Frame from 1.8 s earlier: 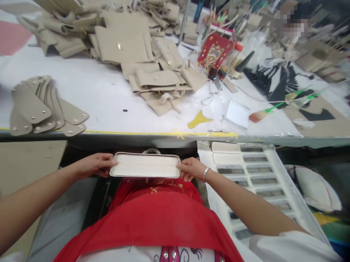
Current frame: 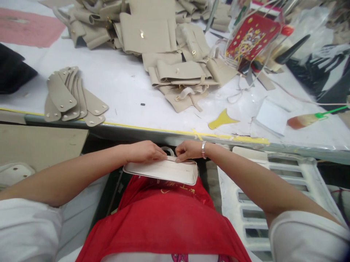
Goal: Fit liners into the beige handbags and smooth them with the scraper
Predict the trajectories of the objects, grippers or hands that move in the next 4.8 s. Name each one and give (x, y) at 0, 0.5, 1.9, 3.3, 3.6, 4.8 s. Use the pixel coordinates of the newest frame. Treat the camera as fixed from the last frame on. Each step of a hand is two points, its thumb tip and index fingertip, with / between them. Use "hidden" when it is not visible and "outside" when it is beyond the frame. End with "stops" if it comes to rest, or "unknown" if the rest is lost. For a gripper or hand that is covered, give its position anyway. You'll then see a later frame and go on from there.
beige handbag with white liner: (161, 171) (158, 170) (161, 172) (158, 167) (160, 166) (158, 164)
left hand: (161, 160)/(167, 163) (146, 158)/(153, 161) (168, 186)/(168, 184) (170, 180)/(166, 180) (171, 177)/(168, 177) (162, 173)/(161, 165)
right hand: (176, 162)/(183, 158) (156, 159)/(164, 154) (188, 190)/(185, 189) (186, 185)/(186, 187) (187, 182)/(189, 180) (172, 174)/(167, 180)

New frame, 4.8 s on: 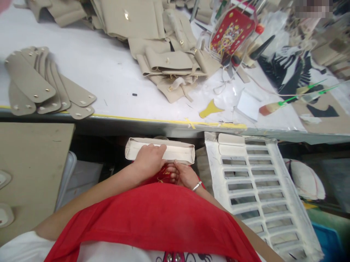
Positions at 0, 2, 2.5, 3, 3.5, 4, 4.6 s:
beige handbag with white liner: (160, 152) (159, 155) (164, 156) (165, 155) (171, 156) (165, 156) (169, 157)
yellow plastic scraper: (211, 109) (211, 109) (212, 111) (215, 114) (198, 156) (197, 152) (196, 155)
left hand: (165, 159)/(163, 153) (167, 166)/(172, 146) (182, 169)/(181, 148) (192, 171)/(193, 150) (203, 154)/(196, 149) (195, 130)/(189, 136) (195, 143)/(189, 150)
right hand: (173, 160)/(169, 165) (208, 127)/(203, 129) (213, 119)/(212, 113) (217, 115)/(221, 112) (207, 150)/(206, 159) (195, 140)/(196, 147) (193, 143)/(194, 146)

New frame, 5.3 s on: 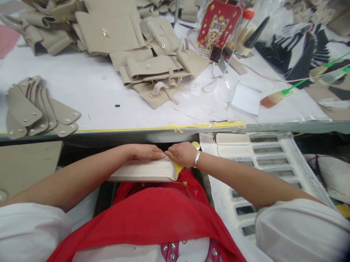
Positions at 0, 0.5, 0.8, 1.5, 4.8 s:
beige handbag with white liner: (142, 170) (144, 168) (141, 168) (140, 166) (135, 167)
yellow plastic scraper: (179, 162) (178, 150) (203, 161) (188, 187) (189, 173)
left hand: (166, 156)/(164, 162) (160, 168)/(161, 150) (170, 186)/(174, 153) (171, 174)/(174, 151) (168, 180)/(169, 155)
right hand: (166, 153)/(172, 155) (161, 148)/(169, 147) (196, 151)/(200, 155) (179, 179)/(182, 177) (185, 157)/(189, 157)

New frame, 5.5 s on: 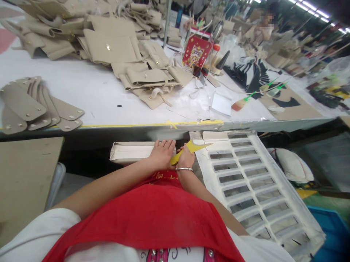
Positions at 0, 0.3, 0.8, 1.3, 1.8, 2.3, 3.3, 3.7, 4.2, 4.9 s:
beige handbag with white liner: (142, 152) (143, 152) (146, 151) (146, 151) (145, 153) (145, 153) (147, 152) (148, 151) (148, 149) (143, 152)
yellow plastic scraper: (188, 151) (188, 151) (187, 150) (190, 143) (190, 145) (167, 142) (123, 135) (119, 135) (123, 135) (134, 144)
left hand: (176, 168)/(174, 142) (173, 166)/(177, 143) (176, 167)/(179, 143) (175, 164)/(180, 143) (172, 160)/(173, 143) (173, 158)/(172, 146) (95, 140)/(119, 136) (102, 143)/(118, 144) (108, 142)/(119, 150) (109, 141)/(120, 140)
right hand: (184, 146)/(183, 147) (182, 149)/(182, 148) (181, 148)/(182, 147) (185, 142)/(185, 143) (185, 142)/(187, 139) unknown

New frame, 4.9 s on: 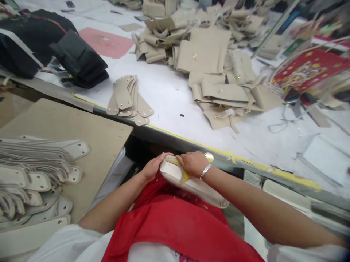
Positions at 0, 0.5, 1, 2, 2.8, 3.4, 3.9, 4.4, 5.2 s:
yellow plastic scraper: (185, 166) (202, 169) (209, 168) (206, 178) (154, 187) (159, 184) (160, 188) (159, 182) (270, 147)
left hand: (166, 154)/(173, 155) (166, 160)/(172, 155) (169, 160)/(174, 156) (168, 161)/(171, 157) (152, 150)/(171, 153) (164, 152)/(172, 153) (174, 159)/(173, 156) (183, 163)/(177, 164) (177, 186)/(184, 159)
right hand: (175, 157)/(182, 162) (186, 160)/(194, 168) (203, 157)/(205, 169) (208, 181)/(205, 178) (158, 186)/(158, 187) (162, 179)/(161, 182) (165, 182)/(162, 186) (165, 177)/(165, 184) (251, 185)/(245, 172)

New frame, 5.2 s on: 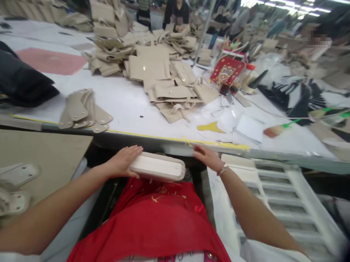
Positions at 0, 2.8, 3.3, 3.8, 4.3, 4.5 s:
beige studded base panel: (75, 107) hidden (150, 137) (150, 176) (152, 167) (152, 167)

